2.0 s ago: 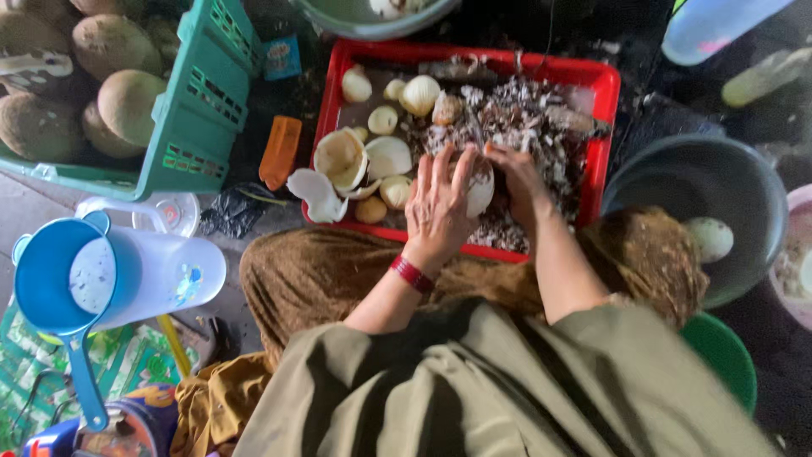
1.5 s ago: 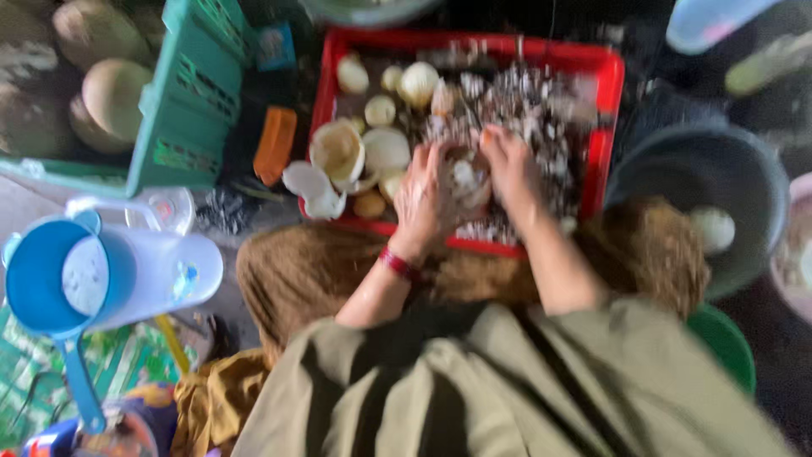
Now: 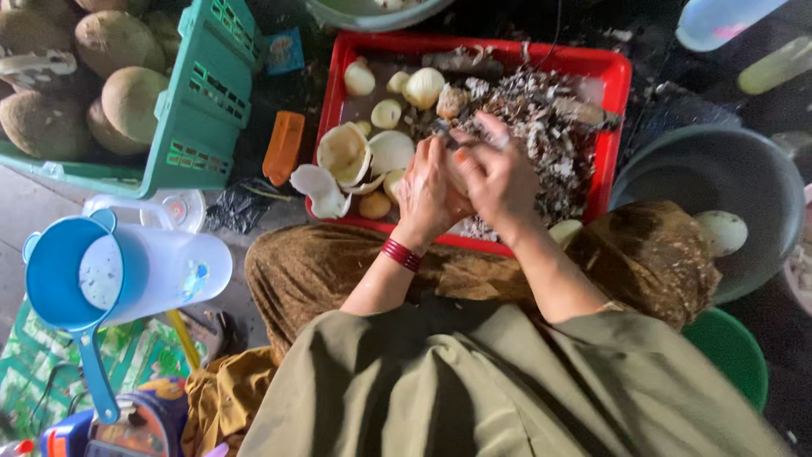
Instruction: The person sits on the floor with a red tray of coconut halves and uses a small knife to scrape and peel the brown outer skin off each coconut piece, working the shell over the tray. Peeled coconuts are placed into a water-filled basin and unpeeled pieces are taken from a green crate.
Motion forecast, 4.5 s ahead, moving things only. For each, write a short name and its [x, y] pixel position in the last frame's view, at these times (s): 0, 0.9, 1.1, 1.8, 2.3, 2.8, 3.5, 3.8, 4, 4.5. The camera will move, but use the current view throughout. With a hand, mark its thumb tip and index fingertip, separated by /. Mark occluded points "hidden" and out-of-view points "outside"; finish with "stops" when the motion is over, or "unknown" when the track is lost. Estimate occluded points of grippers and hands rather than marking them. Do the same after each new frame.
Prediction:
small peeling knife: [444, 132] [448, 148] [467, 130] [448, 141] [456, 122] [468, 120] [486, 120] [496, 114] [488, 129] [461, 114]
left hand: [476, 186]/[448, 138] [484, 194]/[453, 133] [481, 206]/[456, 138] [483, 191]/[445, 132] [483, 200]/[456, 137] [473, 202]/[467, 136] [484, 207]/[464, 135] [488, 213]/[470, 139] [486, 195]/[466, 136] [486, 183]/[467, 138]
right hand: [469, 162]/[469, 151] [472, 148]/[472, 144] [474, 132]/[468, 134] [476, 150]/[478, 150] [468, 146]/[469, 139] [477, 137]/[471, 141] [491, 141]/[482, 147] [505, 132]/[491, 127] [491, 143]/[492, 128] [476, 143]/[475, 138]

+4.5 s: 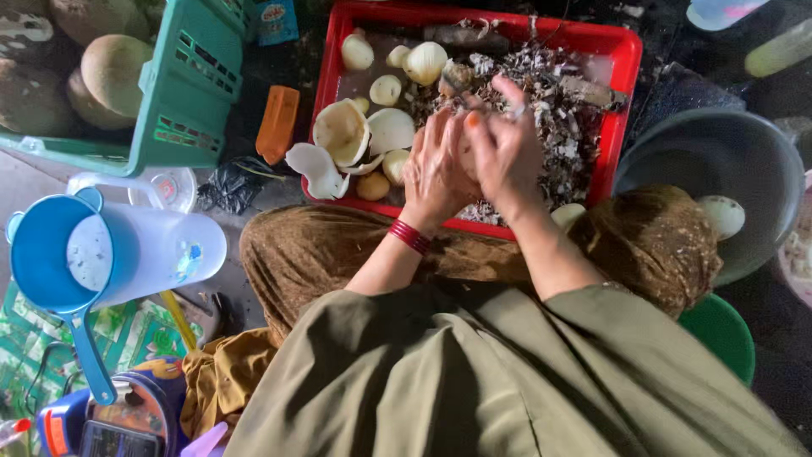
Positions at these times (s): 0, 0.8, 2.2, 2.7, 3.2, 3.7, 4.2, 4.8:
large knife: [577, 89] [577, 89] [577, 89] [577, 89] [577, 89] [577, 89] [577, 89] [562, 79]
small peeling knife: [463, 93] [487, 112] hidden hidden hidden hidden hidden hidden
left hand: [487, 165]/[469, 118] [485, 175]/[454, 114] [489, 193]/[467, 121] [475, 190]/[464, 126] [490, 193]/[467, 114] [469, 191]/[454, 120] [471, 195]/[449, 116] [489, 192]/[442, 112]

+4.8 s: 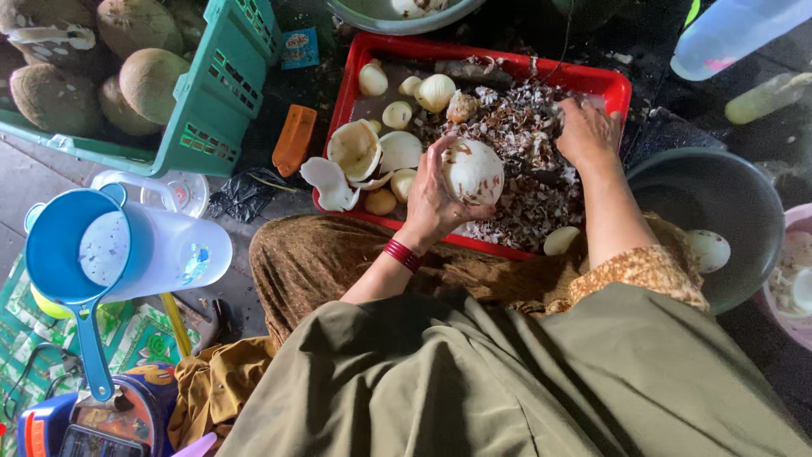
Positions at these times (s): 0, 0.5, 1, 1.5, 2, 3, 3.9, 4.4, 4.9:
peeled white coconut: [471, 174] [424, 128] [418, 122] [409, 135] [413, 136] [410, 130] [420, 142] [430, 147] [464, 161]
large knife: [558, 114] [543, 99] [460, 136] [472, 123] [441, 163] [473, 113] [440, 138] [510, 119] [504, 110]
left hand: [491, 212]/[449, 136] [370, 134]/[419, 110] [388, 126]/[417, 110] [361, 124]/[410, 108] [367, 122]/[409, 108] [360, 111]/[422, 105] [380, 119]/[420, 111] [388, 121]/[417, 113] [480, 182]/[445, 128]
right hand: [570, 133]/[565, 102] [556, 164]/[568, 145] [482, 200]/[483, 185] [481, 199]/[478, 188] [466, 195]/[471, 196] [495, 179]/[498, 187] [464, 184]/[479, 174] [524, 167]/[538, 141] [483, 201]/[478, 122]

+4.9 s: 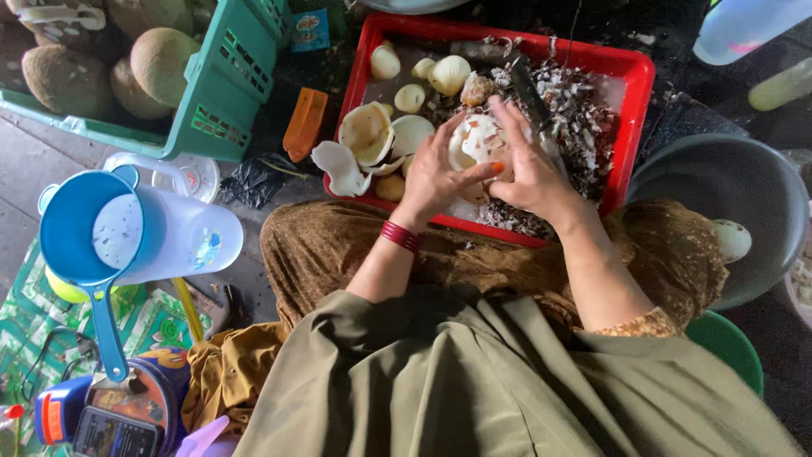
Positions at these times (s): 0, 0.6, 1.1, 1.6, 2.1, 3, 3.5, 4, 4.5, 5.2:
peeled white coconut: [477, 147] [511, 140] [505, 140] [475, 99] [430, 13] outside outside outside outside outside
left hand: [492, 170]/[458, 114] [417, 142]/[423, 139] [465, 162]/[464, 132] [470, 116]/[434, 89] [399, 44]/[389, 29] outside outside unknown
right hand: [496, 189]/[492, 107] [528, 136]/[531, 103] [555, 128]/[552, 110] [509, 98]/[520, 82] outside [458, 3]/outside outside [435, 110]/[440, 104] [429, 131]/[447, 125] outside

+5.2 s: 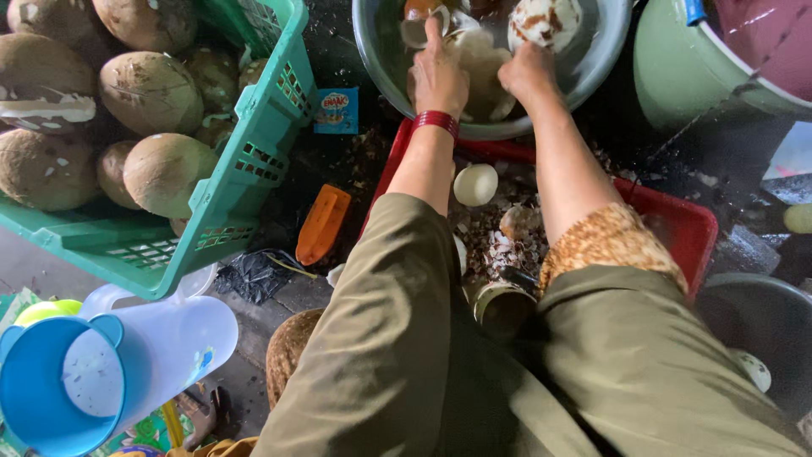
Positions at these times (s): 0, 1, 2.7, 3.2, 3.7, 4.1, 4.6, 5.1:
peeled white coconut: [480, 70] [657, 232] hidden hidden hidden hidden hidden hidden
white coconut with brown patches: [544, 22] hidden [532, 47] [523, 45] [460, 140] [462, 180] [472, 182] [453, 167]
large knife: [576, 236] [576, 236] [576, 236] [576, 236] [576, 236] [576, 236] [575, 211] [508, 239]
left hand: [458, 58]/[433, 14] [635, 244]/[614, 212] [428, 212]/[423, 163] [434, 190]/[414, 154] [411, 172]/[434, 147] [432, 185]/[458, 160] [434, 182]/[470, 162] [437, 189]/[421, 140]
right hand: [505, 58]/[510, 45] [670, 256]/[650, 229] [530, 73]/[536, 20] [573, 5]/[505, 17] [460, 171]/[497, 105] [582, 284]/[604, 248] [565, 277]/[566, 262] [540, 300]/[528, 291]

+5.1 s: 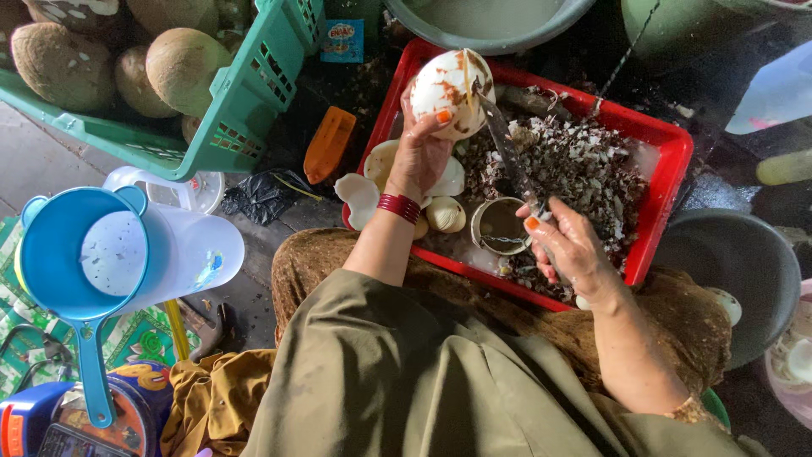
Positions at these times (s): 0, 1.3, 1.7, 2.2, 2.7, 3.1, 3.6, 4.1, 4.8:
white coconut with brown patches: [453, 95] outside [455, 33] [480, 119] [482, 136] [481, 139] [480, 135] [531, 169] [485, 164]
large knife: [505, 146] [501, 40] [541, 64] [773, 180] [513, 165] [521, 167] [573, 160] [560, 157] [542, 153]
left hand: [437, 118]/[423, 77] outside [454, 63]/[444, 26] [450, 113]/[457, 96] [469, 127]/[472, 107] [471, 141]/[459, 120] [475, 139]/[452, 109] [525, 181]/[514, 130] [468, 168]/[469, 136]
right hand: [532, 218]/[521, 215] [510, 92]/[515, 103] [536, 159]/[526, 147] [570, 196]/[569, 185] [505, 193]/[517, 183] [527, 207]/[537, 215] [586, 239]/[579, 229] [530, 181]/[547, 132] [598, 183]/[606, 142]

